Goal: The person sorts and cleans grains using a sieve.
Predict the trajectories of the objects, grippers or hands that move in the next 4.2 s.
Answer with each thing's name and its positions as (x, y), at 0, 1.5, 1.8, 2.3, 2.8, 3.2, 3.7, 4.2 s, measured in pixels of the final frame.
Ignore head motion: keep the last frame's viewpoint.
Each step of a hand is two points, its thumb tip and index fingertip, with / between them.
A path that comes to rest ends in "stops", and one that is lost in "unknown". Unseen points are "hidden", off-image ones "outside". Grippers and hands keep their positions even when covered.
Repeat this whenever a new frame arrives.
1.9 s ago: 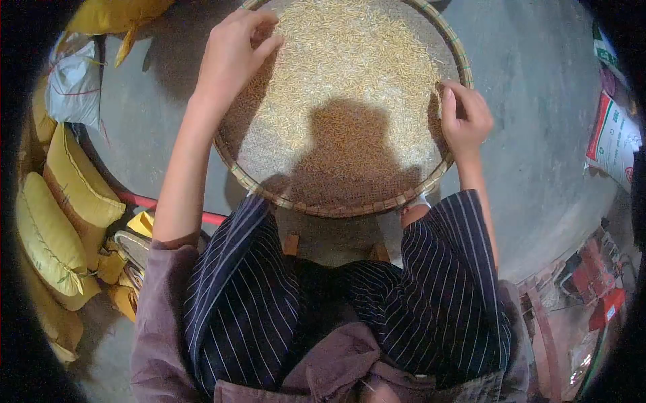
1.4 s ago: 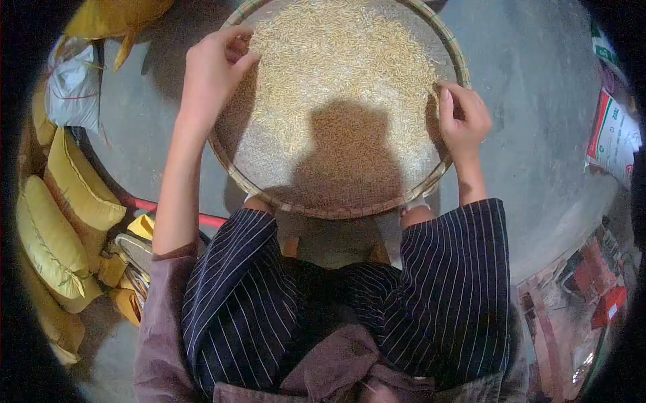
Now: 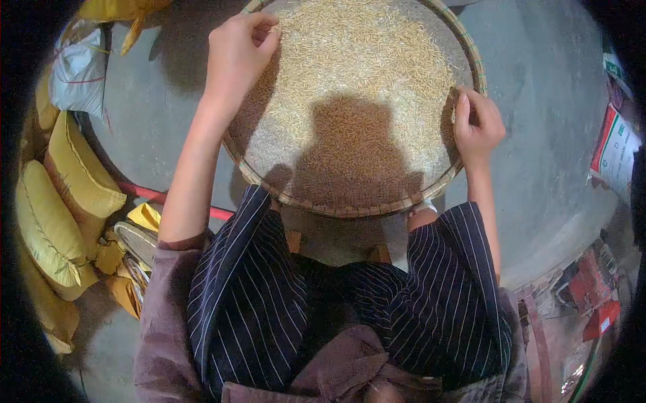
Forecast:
left hand: (277, 29)/(271, 18) outside outside (419, 82)/(425, 59) (421, 76)/(421, 68) (421, 66)/(421, 60) (432, 34)/(432, 26) outside
right hand: (463, 96)/(462, 90) (464, 96)/(462, 92) (462, 96)/(462, 93) (462, 95)/(463, 93) (463, 95)/(463, 93) (462, 96)/(463, 95) (464, 96)/(463, 94) (456, 114)/(465, 100)

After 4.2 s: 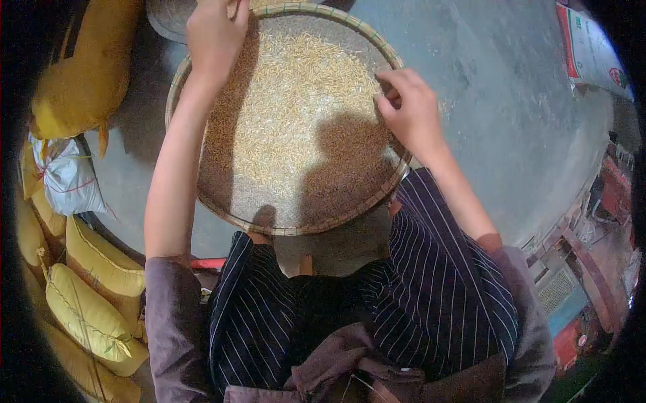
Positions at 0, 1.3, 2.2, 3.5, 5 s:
left hand: outside (340, 93)/(340, 66) (341, 79)/(343, 68) outside (280, 50)/(327, 59)
right hand: (377, 96)/(379, 78) (360, 73)/(355, 70) (385, 65)/(385, 60) (346, 92)/(349, 76) (367, 69)/(362, 58)

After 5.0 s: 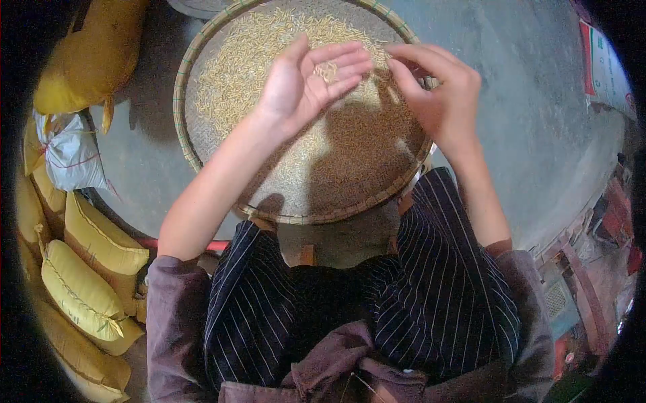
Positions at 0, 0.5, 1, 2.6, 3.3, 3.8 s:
left hand: (306, 31)/(353, 46) outside (326, 30)/(326, 18) outside (333, 402)/(345, 381) outside/(355, 382)
right hand: (398, 61)/(394, 49) (378, 77)/(377, 64) (377, 79)/(377, 67) (372, 80)/(373, 68) (370, 84)/(371, 74) (365, 86)/(365, 77)

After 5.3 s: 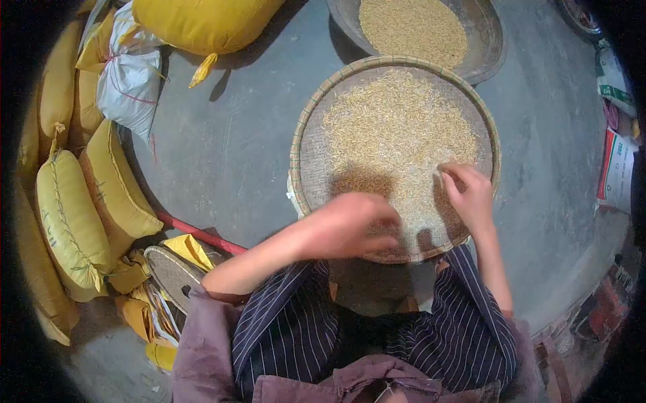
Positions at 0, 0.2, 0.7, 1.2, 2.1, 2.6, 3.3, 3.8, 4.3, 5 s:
left hand: (394, 245)/(396, 226) (368, 193)/(361, 176) (404, 217)/(407, 213) (401, 235)/(414, 228) (405, 252)/(413, 248) (405, 265)/(411, 264) (419, 269)/(414, 275) (420, 263)/(426, 273) (364, 182)/(355, 173) (347, 134)/(349, 113)
right hand: (446, 175)/(446, 167) (440, 187)/(440, 178) (396, 245)/(392, 220) (377, 264)/(366, 236) (378, 264)/(367, 232) (382, 262)/(371, 234) (387, 257)/(375, 232) (389, 253)/(374, 228) (413, 201)/(411, 187) (413, 200)/(412, 188)

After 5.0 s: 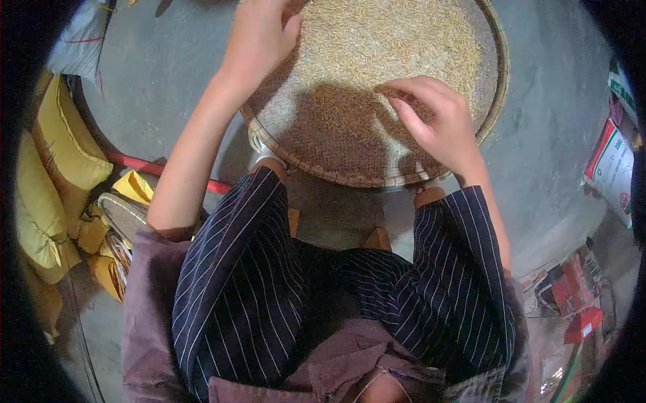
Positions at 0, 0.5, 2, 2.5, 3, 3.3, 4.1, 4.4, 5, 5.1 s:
left hand: (306, 16)/outside (301, 26)/(303, 7) (304, 20)/(301, 11) outside outside (298, 19)/(289, 2) (294, 37)/(297, 19) (297, 34)/(301, 17) stops

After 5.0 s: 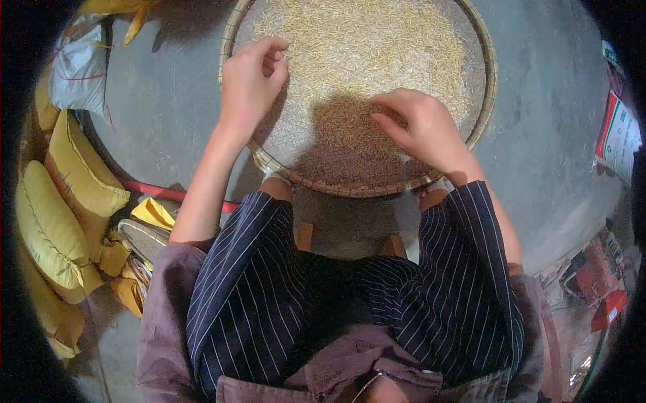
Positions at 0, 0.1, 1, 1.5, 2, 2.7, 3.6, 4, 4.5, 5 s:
pinch of rice grains: hidden hidden hidden hidden hidden (368, 96) (387, 123) (387, 123) (388, 122) (381, 129)
left hand: (282, 57)/(284, 44) (281, 58)/(284, 46) (324, 85)/(326, 79) (323, 87)/(325, 67) (320, 62)/(319, 51) (364, 86)/(367, 86) (293, 52)/(285, 23) (295, 30)/(288, 12) (286, 29)/(285, 13) (364, 130)/(376, 115)
right hand: (378, 118)/(379, 104) (378, 117)/(381, 104) (376, 91)/(363, 101) (389, 93)/(365, 111) (402, 83)/(377, 96) (400, 75)/(359, 97) (385, 86)/(354, 107) (384, 86)/(355, 106) (384, 86)/(355, 106) (371, 94)/(346, 115)

